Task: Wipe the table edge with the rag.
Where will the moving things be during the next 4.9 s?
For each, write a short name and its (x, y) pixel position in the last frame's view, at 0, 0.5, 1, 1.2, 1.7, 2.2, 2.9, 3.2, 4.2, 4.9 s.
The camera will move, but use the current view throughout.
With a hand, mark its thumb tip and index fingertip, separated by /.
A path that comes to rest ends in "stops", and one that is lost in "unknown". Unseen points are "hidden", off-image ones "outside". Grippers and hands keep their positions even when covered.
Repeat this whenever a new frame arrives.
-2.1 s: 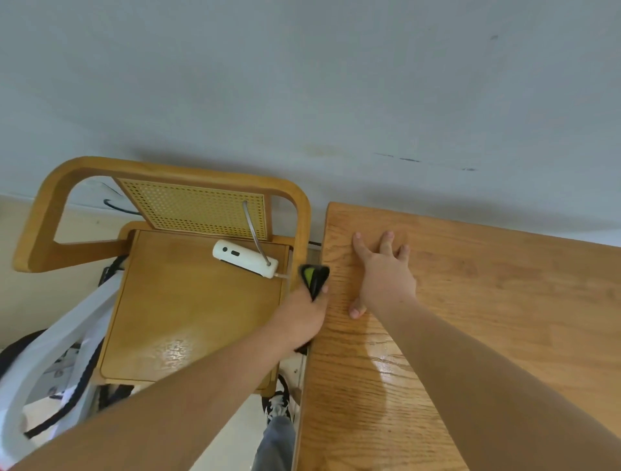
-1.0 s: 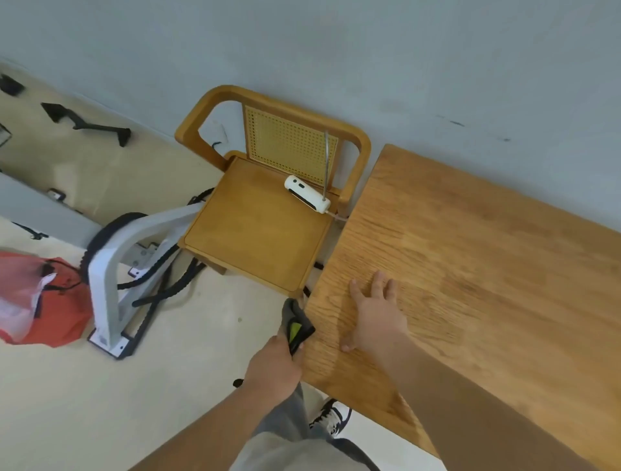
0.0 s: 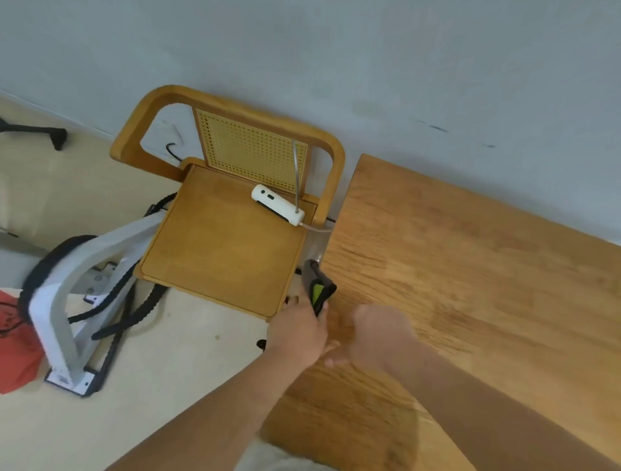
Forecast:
dark gray and green rag: (316, 287) (349, 187) (366, 148) (406, 158) (394, 151) (403, 159) (448, 170) (532, 198) (588, 222) outside
left hand: (323, 299)/(306, 288) (358, 195)/(351, 204) (376, 155)/(362, 166) (406, 162)/(394, 162) (393, 156)/(377, 164) (407, 165)/(393, 166) (453, 176)/(430, 184) (536, 202)/(517, 211) (596, 228)/(573, 232) outside
right hand: (325, 360)/(345, 319) (363, 256)/(385, 180) (367, 255)/(388, 181) (367, 254)/(387, 182) (368, 253)/(388, 180) (445, 239)/(457, 186) (492, 268)/(506, 203) (490, 269)/(505, 212) outside outside

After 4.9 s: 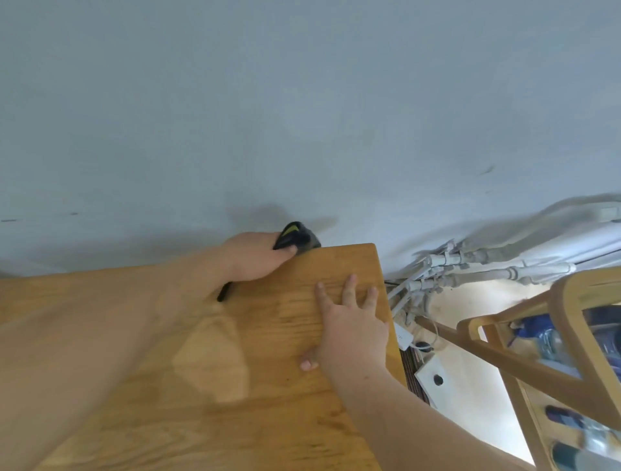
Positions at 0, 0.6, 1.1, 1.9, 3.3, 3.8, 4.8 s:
dark gray and green rag: (294, 239) (381, 239) (408, 385) outside (375, 279) (399, 389) outside
left hand: (296, 246)/(293, 249) (398, 283)/(379, 286) (394, 463)/(420, 420) outside outside/(311, 416) outside/(309, 421) outside
right hand: (302, 361)/(321, 273) (419, 310)/(406, 333) (406, 368)/(396, 360) outside (375, 280)/(392, 287) (398, 400)/(418, 392) outside

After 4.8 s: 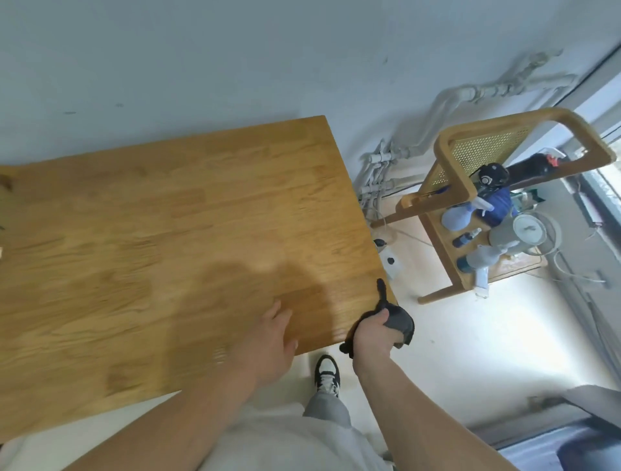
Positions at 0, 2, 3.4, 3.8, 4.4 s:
dark gray and green rag: (388, 320) (231, 365) outside outside outside
left hand: (296, 336)/(290, 304) (139, 393)/(155, 363) outside outside outside
right hand: (385, 313)/(396, 334) (241, 347)/(242, 358) outside outside (14, 295)/(11, 228)

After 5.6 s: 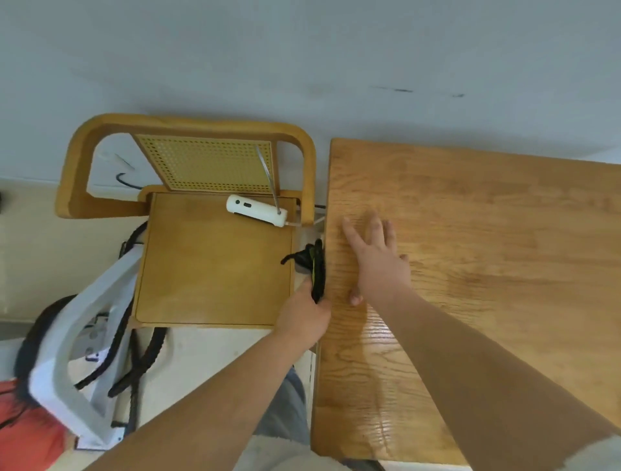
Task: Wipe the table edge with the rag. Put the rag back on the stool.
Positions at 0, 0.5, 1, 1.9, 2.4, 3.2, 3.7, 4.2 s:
dark gray and green rag: (312, 267) (307, 441) outside outside outside outside outside outside
left hand: (323, 296)/(330, 283) (313, 465)/(326, 458) outside outside outside outside outside outside
right hand: (356, 303)/(349, 215) (372, 390)/(358, 405) outside outside outside outside outside outside

